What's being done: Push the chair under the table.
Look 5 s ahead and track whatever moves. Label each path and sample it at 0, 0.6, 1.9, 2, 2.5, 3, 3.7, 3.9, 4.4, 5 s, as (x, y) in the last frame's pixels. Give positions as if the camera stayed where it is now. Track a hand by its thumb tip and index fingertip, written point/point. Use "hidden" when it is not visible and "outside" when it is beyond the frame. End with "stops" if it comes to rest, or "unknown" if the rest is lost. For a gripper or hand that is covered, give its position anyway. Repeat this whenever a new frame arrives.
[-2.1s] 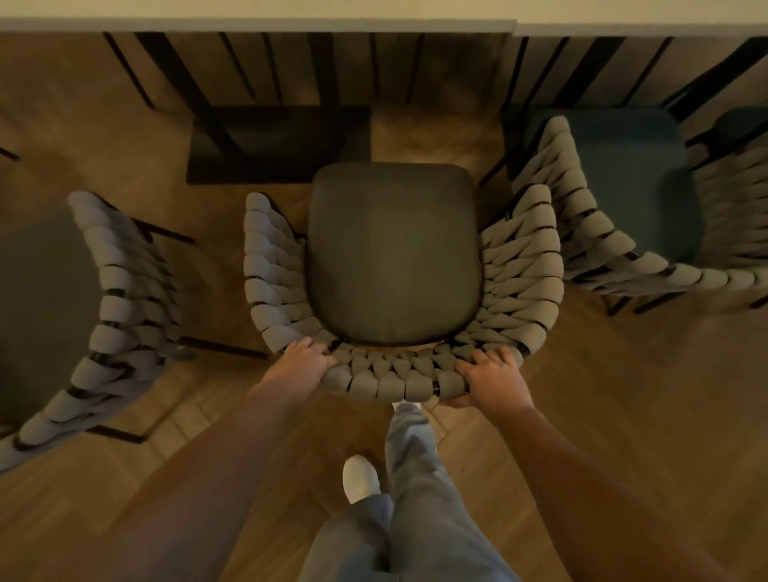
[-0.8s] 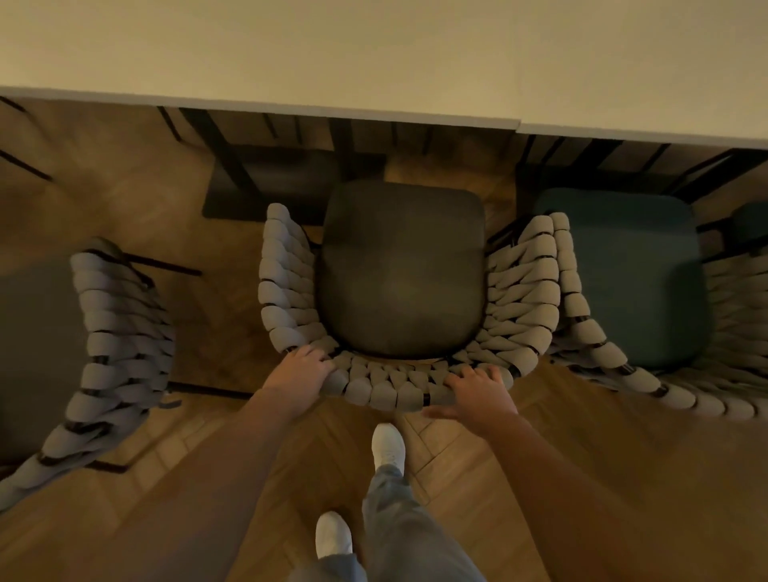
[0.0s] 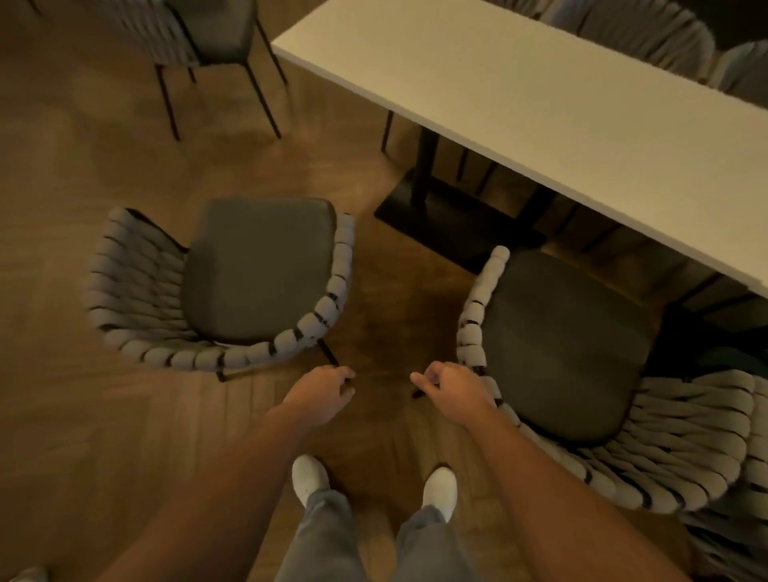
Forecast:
woven-back chair with grey seat: (238, 286) (238, 286) (257, 296) (256, 297) (286, 301) (292, 304) (283, 302) (288, 305) (296, 301) (334, 267)
left hand: (353, 387)/(355, 374) (202, 378)/(202, 385) (149, 338)/(143, 335) (148, 336)/(142, 333) (172, 319)/(170, 310) (177, 309)/(178, 300) (161, 317)/(167, 292) (146, 357)/(179, 333) (176, 326)/(201, 321) (235, 288)/(254, 285)
right hand: (414, 372)/(425, 379) (288, 343)/(306, 350) (312, 301)/(336, 323) (313, 306)/(335, 328) (325, 341)/(342, 368) (319, 365)/(326, 394) (235, 367)/(282, 372) (202, 382)/(249, 407) (226, 392)/(254, 373) (286, 341)/(310, 332)

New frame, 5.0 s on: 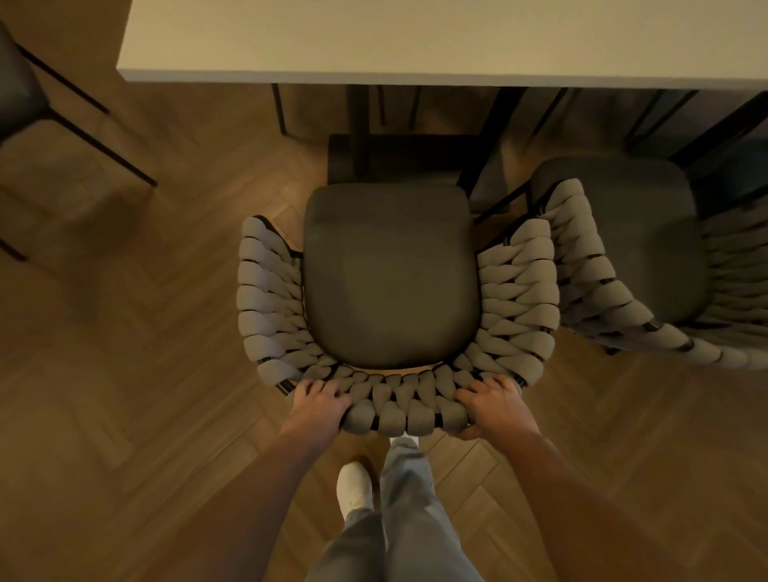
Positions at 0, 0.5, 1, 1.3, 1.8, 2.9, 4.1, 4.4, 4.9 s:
woven-back chair with grey seat: (394, 306) (409, 266) (412, 259) (237, 175) stops
left hand: (340, 414)/(351, 393) (357, 357)/(368, 337) (370, 364)/(369, 327) (354, 301)/(347, 298) (156, 284)/(163, 295) outside outside outside outside
right hand: (451, 431)/(455, 399) (464, 375)/(472, 351) (457, 368)/(466, 336) (427, 310)/(440, 312) (251, 275)/(270, 277) outside outside outside outside

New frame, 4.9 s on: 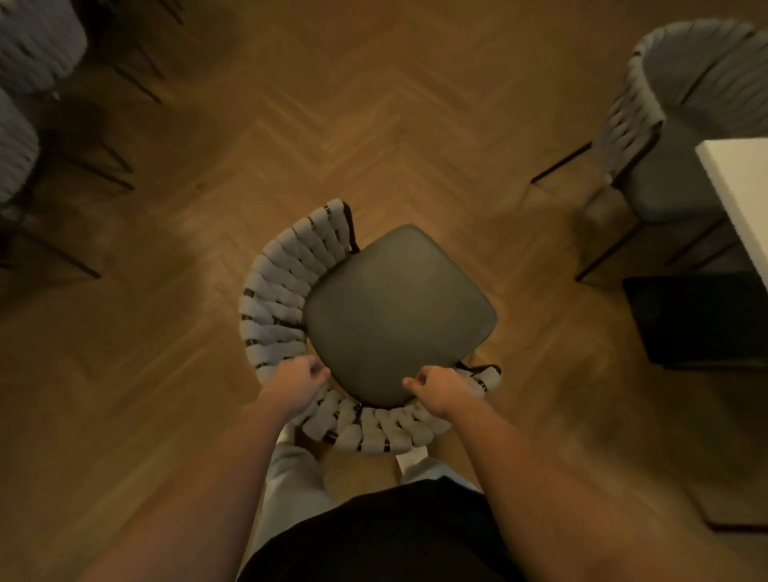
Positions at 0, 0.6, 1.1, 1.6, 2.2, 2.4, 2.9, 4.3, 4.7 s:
woven-back chair with grey seat: (372, 326) (372, 326) (372, 330) (371, 329) (385, 325) (392, 331) (416, 326) (448, 321) (495, 318)
left hand: (327, 367)/(323, 378) (245, 336)/(221, 361) (262, 316)/(251, 323) (269, 314)/(261, 300) (291, 285)/(287, 268) (305, 281)/(304, 264) (345, 255)/(346, 242) (371, 269)/(386, 283) (423, 264)/(439, 278)
right hand: (405, 378)/(418, 387) (339, 408)/(338, 431) (373, 417)/(377, 455) (383, 429)/(375, 443) (380, 417)/(362, 443) (378, 421)/(358, 444) (380, 404)/(357, 427) (355, 327)/(376, 341) (415, 322)/(434, 335)

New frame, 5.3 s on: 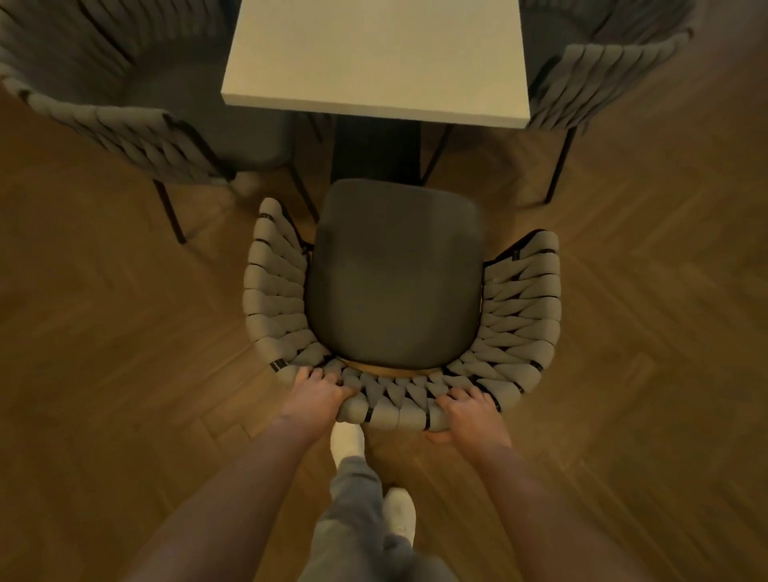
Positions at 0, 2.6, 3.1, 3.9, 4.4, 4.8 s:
woven-back chair with grey seat: (398, 302) (385, 232) (378, 219) (372, 222) (376, 217) (377, 217)
left hand: (340, 396)/(358, 377) (293, 240)/(291, 244) (286, 223)/(277, 225) (281, 227)/(277, 230) (286, 211)/(281, 217) (286, 207)/(275, 215)

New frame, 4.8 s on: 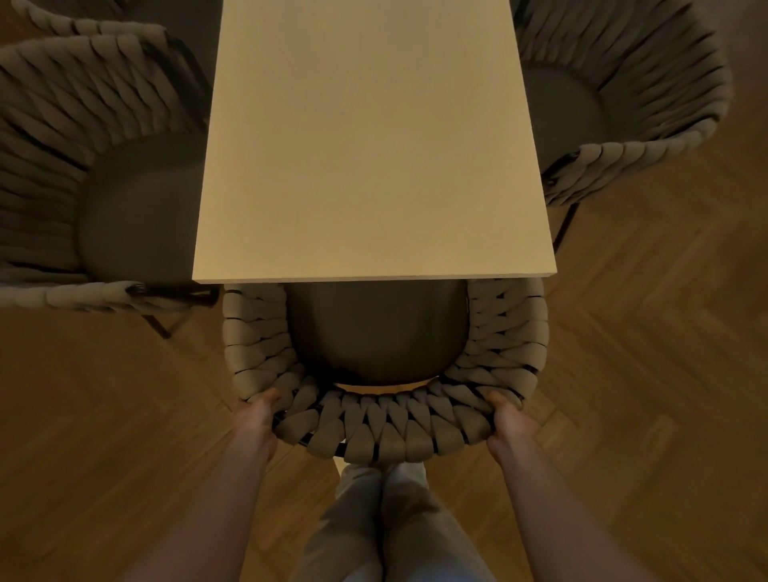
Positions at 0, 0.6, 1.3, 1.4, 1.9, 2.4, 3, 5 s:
woven-back chair with grey seat: (612, 106) (612, 106) (612, 106) (612, 106) (612, 106) (612, 106) (612, 106) (604, 81)
left hand: (282, 389)/(270, 389) (275, 407)/(272, 419) (425, 360)/(422, 355) (457, 356)/(456, 352) (614, 292)/(619, 291) (628, 164)/(621, 166) (645, 98)/(640, 105) (725, 100)/(726, 110)
right hand: (481, 390)/(493, 391) (492, 392)/(494, 398) (582, 360)/(577, 379) (613, 348)/(607, 360) (751, 268)/(735, 278) (760, 124)/(747, 143) (720, 46)/(710, 60) (698, 2)/(712, 9)

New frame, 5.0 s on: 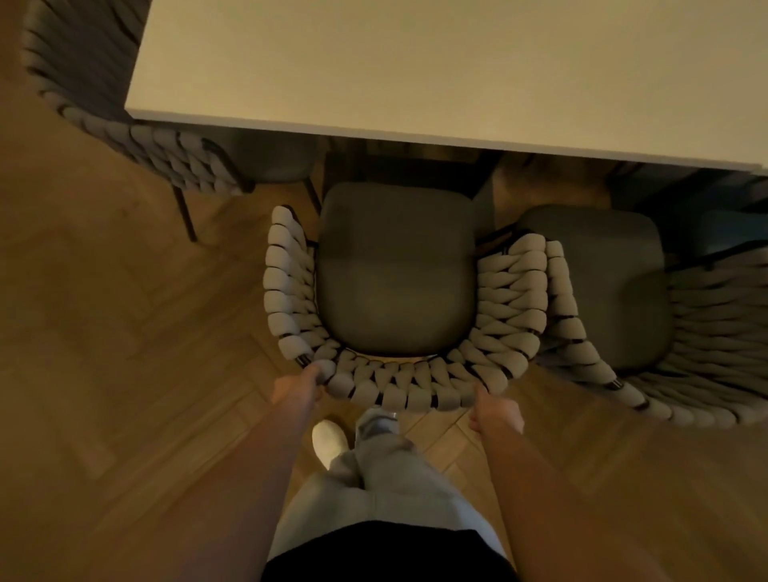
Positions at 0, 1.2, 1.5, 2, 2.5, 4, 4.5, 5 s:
woven-back chair with grey seat: (402, 298) (404, 279) (400, 259) (392, 241) (389, 235) (377, 223) stops
left hand: (321, 371)/(316, 383) (320, 337)/(306, 323) (318, 315)/(305, 308) (317, 279)/(306, 277) (313, 263)/(306, 261) unknown
right hand: (479, 388)/(476, 413) (472, 356)/(490, 351) (470, 333)/(486, 327) (457, 292)/(476, 290) (449, 281)/(458, 289) (634, 379)/(618, 380) (748, 430)/(738, 420) (755, 412)/(741, 415)

